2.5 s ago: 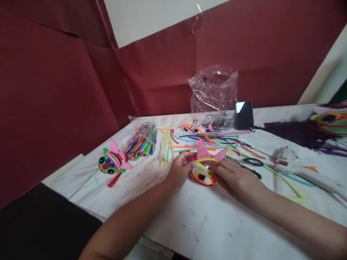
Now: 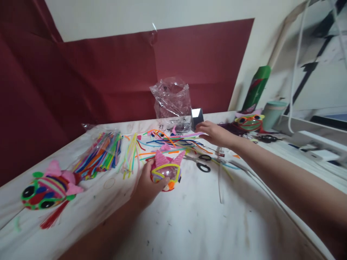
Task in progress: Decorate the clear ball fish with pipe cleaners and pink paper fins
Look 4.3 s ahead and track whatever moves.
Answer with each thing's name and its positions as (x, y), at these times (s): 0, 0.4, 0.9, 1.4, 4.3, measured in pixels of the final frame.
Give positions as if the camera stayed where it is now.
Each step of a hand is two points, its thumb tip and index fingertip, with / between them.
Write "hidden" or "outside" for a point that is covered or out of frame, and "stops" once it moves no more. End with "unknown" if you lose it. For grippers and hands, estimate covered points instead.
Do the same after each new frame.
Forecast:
left hand: (167, 177)/(158, 161) (167, 176)/(158, 161) (167, 174)/(158, 159) (167, 178)/(158, 160) (181, 195)/(166, 164)
right hand: (200, 133)/(197, 134) (232, 160)/(236, 161) (220, 152)/(222, 156) (228, 154)/(235, 157) unknown

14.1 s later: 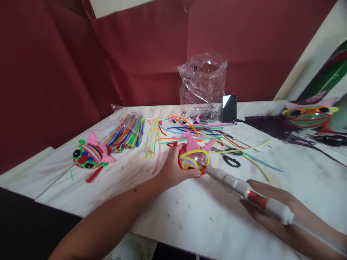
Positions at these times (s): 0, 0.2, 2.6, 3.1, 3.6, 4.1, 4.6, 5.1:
white hot glue gun: (248, 194) hidden hidden hidden (259, 189) (259, 189) hidden hidden
yellow pipe cleaner: (244, 149) (244, 149) (244, 149) (244, 149) (244, 149) (241, 146) (234, 154) (222, 169)
left hand: (200, 174)/(185, 145) (200, 173)/(185, 145) (201, 174)/(185, 145) (195, 163)/(183, 144) (193, 163)/(179, 143) (193, 166)/(181, 144) (195, 168)/(183, 144) (200, 174)/(186, 146)

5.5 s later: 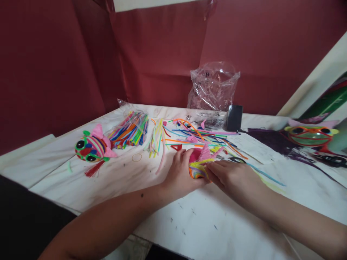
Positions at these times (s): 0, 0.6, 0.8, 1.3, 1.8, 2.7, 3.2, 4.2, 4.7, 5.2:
clear ball fish with pink fins and yellow trim: (201, 163) (202, 164) (202, 164) (202, 164) (202, 163) (198, 156) stops
yellow pipe cleaner: (241, 177) (243, 180) (247, 181) (251, 184) (256, 186) (250, 176) (252, 177) (252, 178) (254, 176) (249, 164)
left hand: (207, 181)/(195, 150) (196, 165)/(194, 148) (196, 163)/(193, 147) (196, 163)/(192, 147) (195, 161)/(192, 147) (191, 155)/(188, 146) (193, 154)/(189, 148) (198, 157)/(190, 148) (201, 155)/(191, 147) (201, 156)/(193, 147)
right hand: (211, 170)/(214, 179) (221, 172)/(216, 174) (223, 175)/(214, 175) (220, 176)/(212, 177) (219, 175)/(212, 178) (210, 163)/(207, 168) (210, 164)/(208, 169) (212, 165)/(209, 170) (216, 165)/(209, 167) (219, 166)/(205, 170)

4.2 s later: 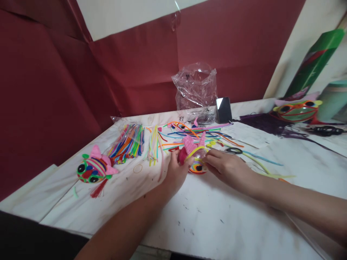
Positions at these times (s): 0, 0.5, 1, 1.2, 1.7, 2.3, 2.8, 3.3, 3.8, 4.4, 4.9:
clear ball fish with pink fins and yellow trim: (195, 157) (195, 156) (195, 157) (195, 157) (197, 157) (196, 157) (195, 157) (196, 158) (198, 159) (198, 158) (206, 156)
yellow pipe cleaner: (239, 168) (238, 166) (232, 155) (232, 154) (234, 156) (234, 154) (233, 153) (232, 154) (229, 156) (224, 158) (232, 165)
left hand: (192, 157)/(185, 150) (195, 155)/(186, 148) (195, 156)/(187, 148) (195, 156)/(187, 148) (201, 160)/(188, 147) (199, 160)/(188, 148) (200, 160)/(187, 148) (200, 162)/(188, 147) (197, 162)/(189, 148) (204, 168)/(193, 150) (207, 169)/(188, 148)
right hand: (206, 162)/(206, 167) (210, 162)/(204, 165) (212, 162)/(201, 168) (209, 163)/(198, 168) (211, 162)/(205, 164) (211, 159)/(209, 163) (209, 160)/(209, 163) (209, 161)/(211, 165) (209, 160)/(206, 163) (205, 161)/(197, 165) (227, 153)/(223, 150)

